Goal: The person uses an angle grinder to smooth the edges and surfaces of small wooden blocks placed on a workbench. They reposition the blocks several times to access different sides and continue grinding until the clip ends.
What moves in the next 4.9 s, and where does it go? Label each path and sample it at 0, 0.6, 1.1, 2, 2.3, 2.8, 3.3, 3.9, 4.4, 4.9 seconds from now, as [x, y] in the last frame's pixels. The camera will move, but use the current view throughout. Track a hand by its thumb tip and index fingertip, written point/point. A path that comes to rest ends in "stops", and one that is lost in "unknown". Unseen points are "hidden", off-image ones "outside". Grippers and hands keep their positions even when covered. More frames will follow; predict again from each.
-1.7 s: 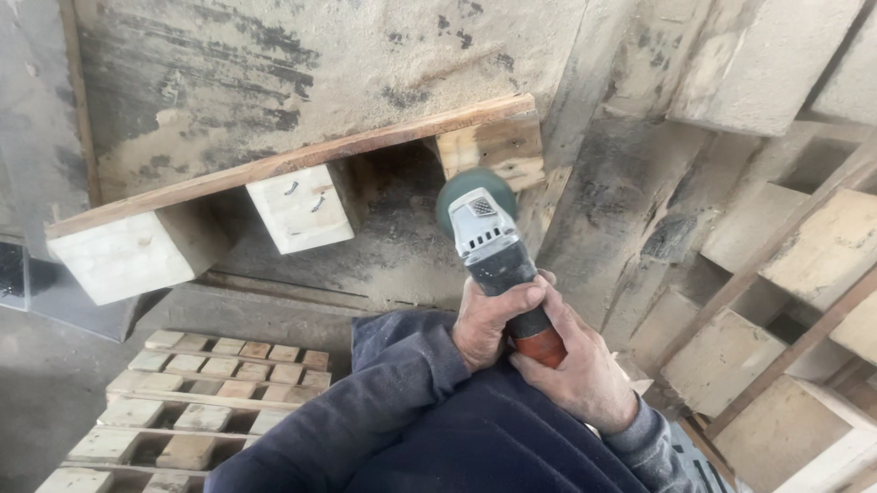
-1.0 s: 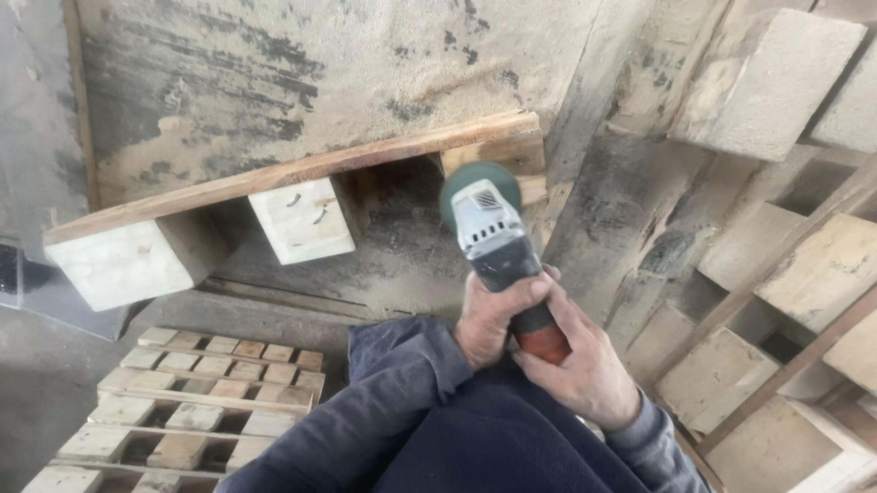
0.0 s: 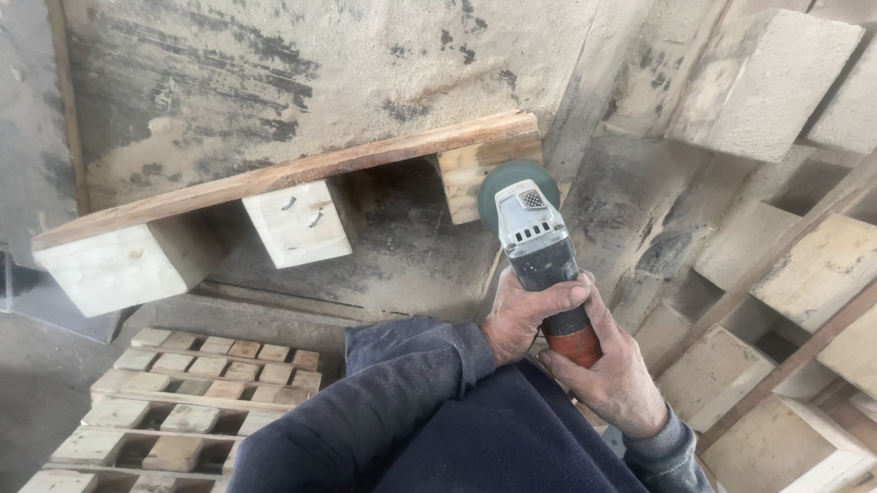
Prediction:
orange and black angle grinder: [544, 264] [602, 268] [534, 242] [510, 287] [523, 259] [490, 272] [504, 254] [511, 315] [523, 278] [513, 299]
left hand: [582, 288]/[583, 278] [634, 293]/[629, 271] [573, 250]/[566, 237] [552, 296]/[543, 279] [560, 278]/[557, 261] [522, 282]/[524, 259] [531, 286]/[533, 275] [541, 322]/[541, 294] [549, 320]/[550, 295] [551, 308]/[552, 288]
right hand: [546, 356]/[590, 275] [582, 353]/[636, 278] [541, 334]/[581, 251] [512, 372]/[553, 282] [521, 352]/[563, 269] [497, 363]/[539, 276] [511, 353]/[547, 270] [513, 386]/[556, 297] [524, 374]/[569, 290] [521, 373]/[565, 286]

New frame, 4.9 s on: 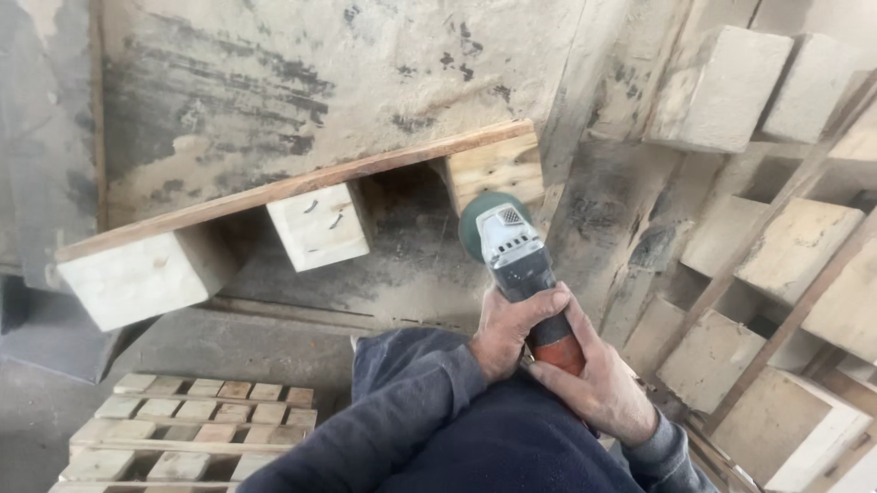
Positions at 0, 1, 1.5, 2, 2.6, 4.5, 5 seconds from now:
orange and black angle grinder: [526, 282] [580, 252] [567, 261] [518, 269] [596, 283] hidden hidden
wooden plank with three attached blocks: [317, 215] [317, 215] [317, 215] [317, 215] [317, 215] [317, 215] [153, 144]
left hand: [564, 280]/[561, 268] [610, 264]/[608, 257] [610, 250]/[601, 236] [553, 295]/[550, 284] [632, 308]/[624, 288] [296, 177]/[246, 133] [215, 122]/[126, 107]
right hand: [539, 353]/[571, 270] [576, 332]/[609, 257] [564, 323]/[600, 242] [531, 360]/[558, 281] [577, 356]/[623, 292] [181, 126]/[196, 107] [100, 145]/[114, 122]

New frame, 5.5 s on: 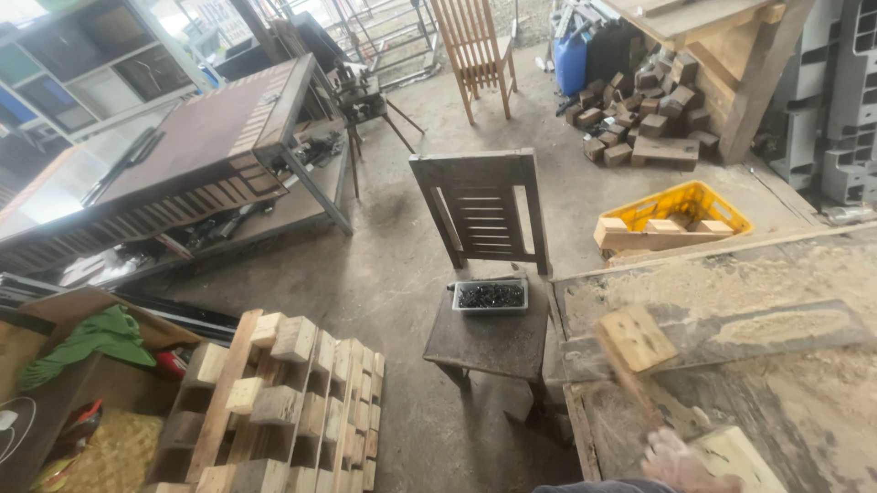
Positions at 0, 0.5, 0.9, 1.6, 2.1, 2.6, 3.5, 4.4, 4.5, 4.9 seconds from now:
wooden plank with three attached blocks: [713, 455] [660, 483] [697, 489] outside outside stops
left hand: [726, 463]/[670, 408] [640, 478]/[672, 439] outside/[786, 469] outside outside outside outside outside outside outside
right hand: [741, 428]/[729, 416] outside outside outside outside outside outside outside outside outside

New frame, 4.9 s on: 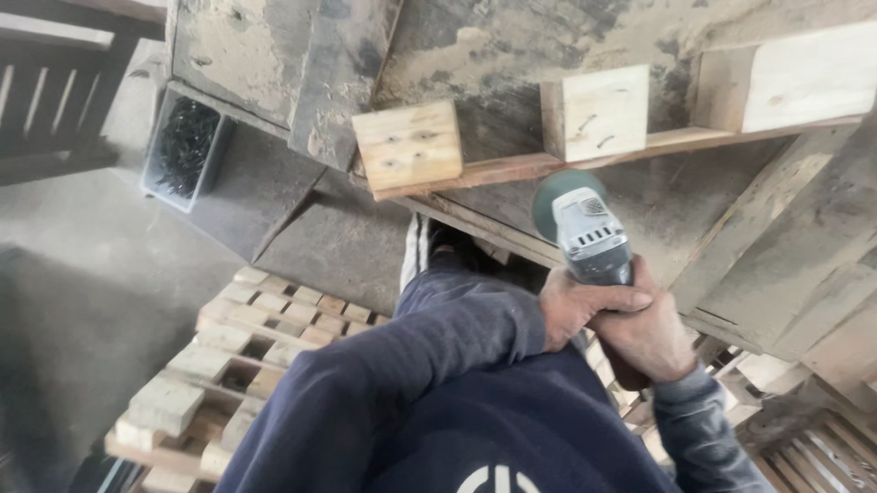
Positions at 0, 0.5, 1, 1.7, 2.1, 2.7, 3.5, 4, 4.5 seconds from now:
orange and black angle grinder: [600, 266] [466, 264] [448, 267] [558, 253] [540, 253] [459, 264] [467, 250] [523, 251] [513, 262]
left hand: [640, 296]/[638, 271] [499, 287]/[505, 264] [482, 283]/[489, 260] [595, 279]/[596, 259] [573, 279]/[573, 255] [493, 283]/[497, 256] [499, 275]/[490, 249] [550, 280]/[550, 252] [534, 293]/[542, 271]
right hand: [590, 304]/[615, 262] [462, 301]/[484, 248] [450, 306]/[472, 246] [554, 290]/[573, 247] [533, 289]/[532, 255] [451, 295]/[480, 247] [484, 276]/[497, 219] [536, 281]/[528, 256] [501, 289]/[536, 249]

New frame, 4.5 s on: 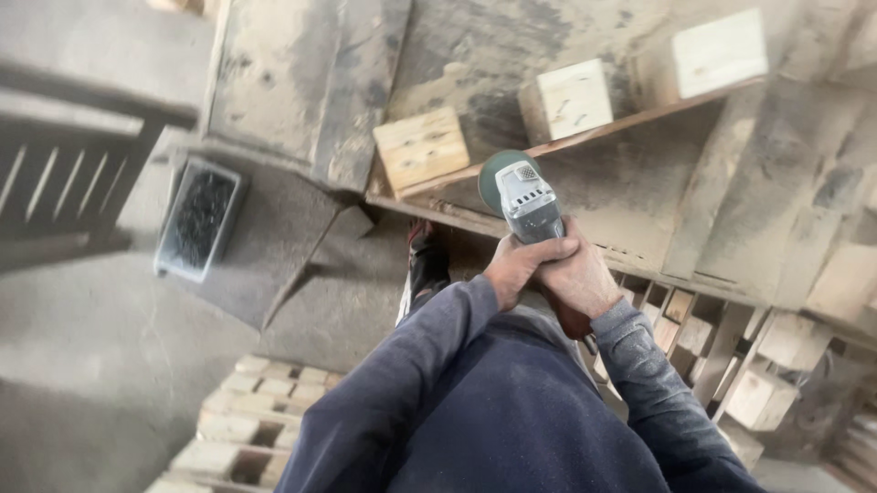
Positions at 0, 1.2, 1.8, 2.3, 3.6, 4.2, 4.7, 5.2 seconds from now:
orange and black angle grinder: [537, 233] [822, 322] [723, 423] [629, 381] [623, 358] [608, 364] [622, 352] [580, 367]
wooden plank with three attached blocks: [571, 108] [633, 150] [656, 131] [690, 169] [704, 206] [702, 215] stops
left hand: [564, 246]/[564, 235] [612, 201]/[617, 109] [588, 170]/[681, 126] [709, 263]/[675, 252] [696, 253]/[658, 249] stops
right hand: [532, 260]/[553, 224] [814, 334]/[795, 319] [722, 423]/[715, 405] [633, 382]/[620, 362] [623, 363]/[615, 347] [618, 364]/[606, 346] [625, 355]/[617, 341] [583, 368]/[577, 350]

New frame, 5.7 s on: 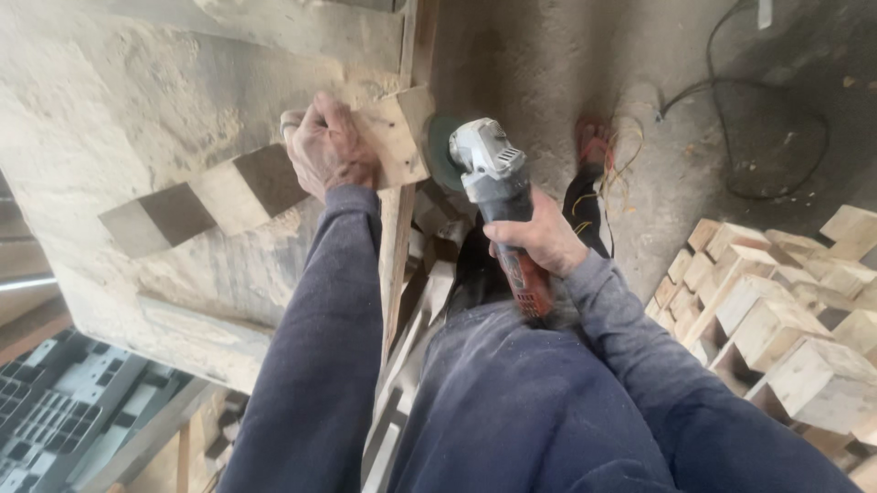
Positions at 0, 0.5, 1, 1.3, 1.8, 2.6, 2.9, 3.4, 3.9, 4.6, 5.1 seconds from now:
orange and black angle grinder: [503, 212] [513, 210] [501, 188] [500, 204] [507, 198] [508, 210] [502, 181] [516, 204] [513, 219] [534, 213] [561, 198]
wooden plank with three attached blocks: [254, 186] [251, 198] [249, 194] [251, 192] [251, 198] [252, 202] [248, 196] [242, 199] [234, 203] [248, 203] hidden
left hand: [325, 105]/[345, 129] [325, 104]/[347, 127] [323, 106]/[345, 132] [324, 109]/[345, 137] [324, 105]/[347, 130] [322, 106]/[346, 129] [325, 110]/[345, 138] [321, 101]/[345, 131] [318, 107]/[346, 139] [298, 245]/[260, 167] [253, 192]/[213, 178]
right hand: [494, 235]/[495, 205] [498, 222]/[502, 197] [493, 203]/[496, 184] [492, 226]/[490, 194] [494, 211]/[496, 189] [498, 228]/[498, 204] [496, 199]/[499, 184] [502, 213]/[503, 199] [503, 240]/[505, 225] [524, 221]/[525, 214] [550, 199]/[554, 190]

